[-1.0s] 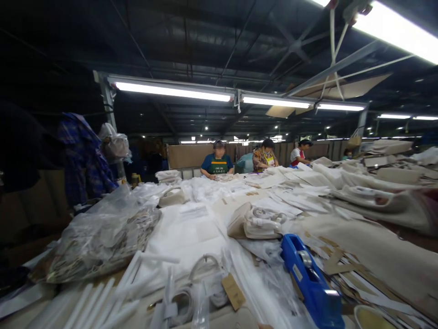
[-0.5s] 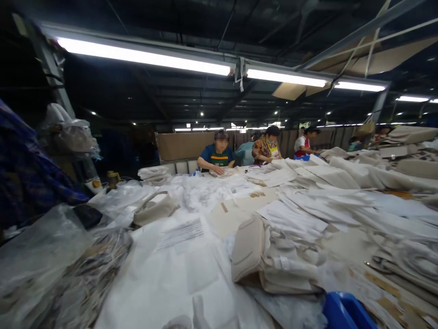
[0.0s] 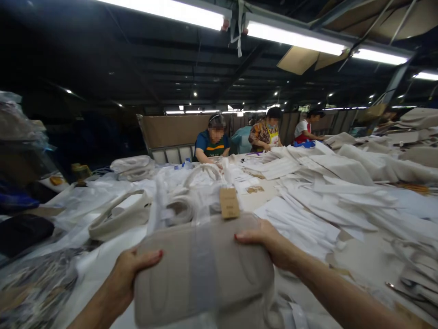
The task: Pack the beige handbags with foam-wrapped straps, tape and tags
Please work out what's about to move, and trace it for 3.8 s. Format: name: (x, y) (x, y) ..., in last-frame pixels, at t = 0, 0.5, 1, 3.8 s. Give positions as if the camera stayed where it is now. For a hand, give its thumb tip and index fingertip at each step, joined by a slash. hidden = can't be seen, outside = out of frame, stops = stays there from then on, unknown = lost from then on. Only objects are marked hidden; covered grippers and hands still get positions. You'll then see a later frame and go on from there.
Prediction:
beige handbag with tape band and brown tag: (204, 267) (232, 215) (232, 214) (228, 207)
right hand: (238, 241)/(230, 228) (245, 203)/(247, 205) (248, 228)/(243, 211) outside

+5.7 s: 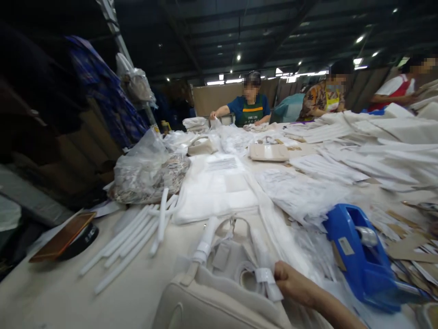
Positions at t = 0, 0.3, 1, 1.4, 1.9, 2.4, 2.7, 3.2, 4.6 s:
beige handbag with coiled foam-wrapped straps: (222, 302) (223, 321) outside outside outside outside outside outside outside
right hand: (261, 284)/(262, 292) (285, 292)/(276, 275) outside/(273, 287) (278, 295)/(266, 270) (278, 299)/(268, 274) (279, 296)/(268, 274) (280, 302)/(267, 287) (278, 294)/(266, 270) (267, 306)/(270, 299)

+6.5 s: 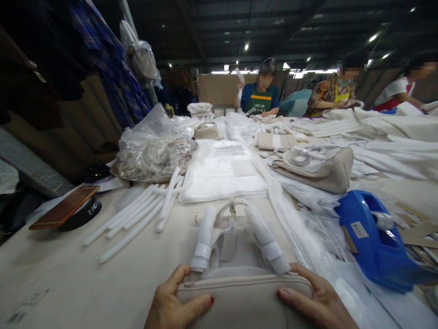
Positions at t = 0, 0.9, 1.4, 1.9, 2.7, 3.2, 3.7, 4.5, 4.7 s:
beige handbag with coiled foam-wrapped straps: (243, 300) (238, 315) (249, 315) (251, 317) (252, 326) (251, 325) (249, 325) (248, 316) (240, 305)
left hand: (209, 293)/(201, 281) (209, 250)/(209, 247) (239, 239)/(241, 230) (276, 240)/(266, 245) (280, 241)/(268, 247) (274, 237)/(265, 243) (279, 250)/(256, 245) (236, 251)/(233, 236) (204, 265)/(196, 246)
right hand: (279, 287)/(274, 279) (280, 287)/(277, 288) (279, 285)/(272, 281) (279, 287)/(273, 282) (280, 290)/(275, 285) (280, 291)/(274, 284) (279, 293)/(273, 288) (273, 280)/(270, 280) (271, 277)/(270, 282)

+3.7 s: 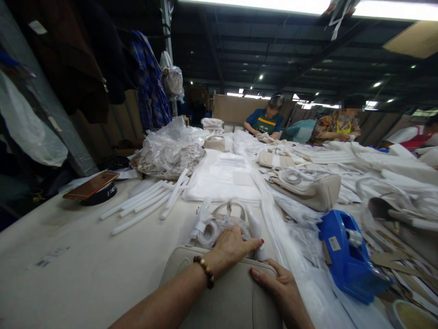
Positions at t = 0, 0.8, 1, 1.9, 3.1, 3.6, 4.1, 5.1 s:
beige handbag with coiled foam-wrapped straps: (227, 294) (228, 286) (223, 278) (223, 271) (227, 263) (237, 252) (234, 251) (228, 248)
left hand: (260, 241)/(243, 239) (226, 238)/(225, 226) (199, 244)/(195, 230) (230, 216)/(227, 216) (230, 207)/(235, 211) unknown
right hand: (254, 269)/(251, 271) (251, 262)/(250, 266) (250, 260)/(250, 269) (247, 253)/(250, 259) (250, 254)/(250, 258) (243, 262)/(251, 259) outside/(414, 323) (264, 225)/(260, 227)

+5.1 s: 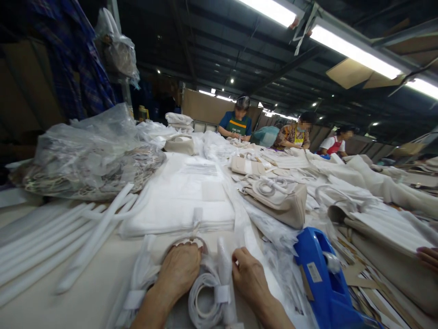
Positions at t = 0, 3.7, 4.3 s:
beige handbag with coiled foam-wrapped straps: (188, 320) hidden (161, 320)
thin white foam wrapping strip: (241, 242) (195, 229) (191, 241)
left hand: (195, 253)/(196, 258) (193, 265)/(201, 253) (183, 259)/(182, 277)
right hand: (239, 260)/(234, 264) (200, 256)/(188, 251) (209, 260)/(198, 251)

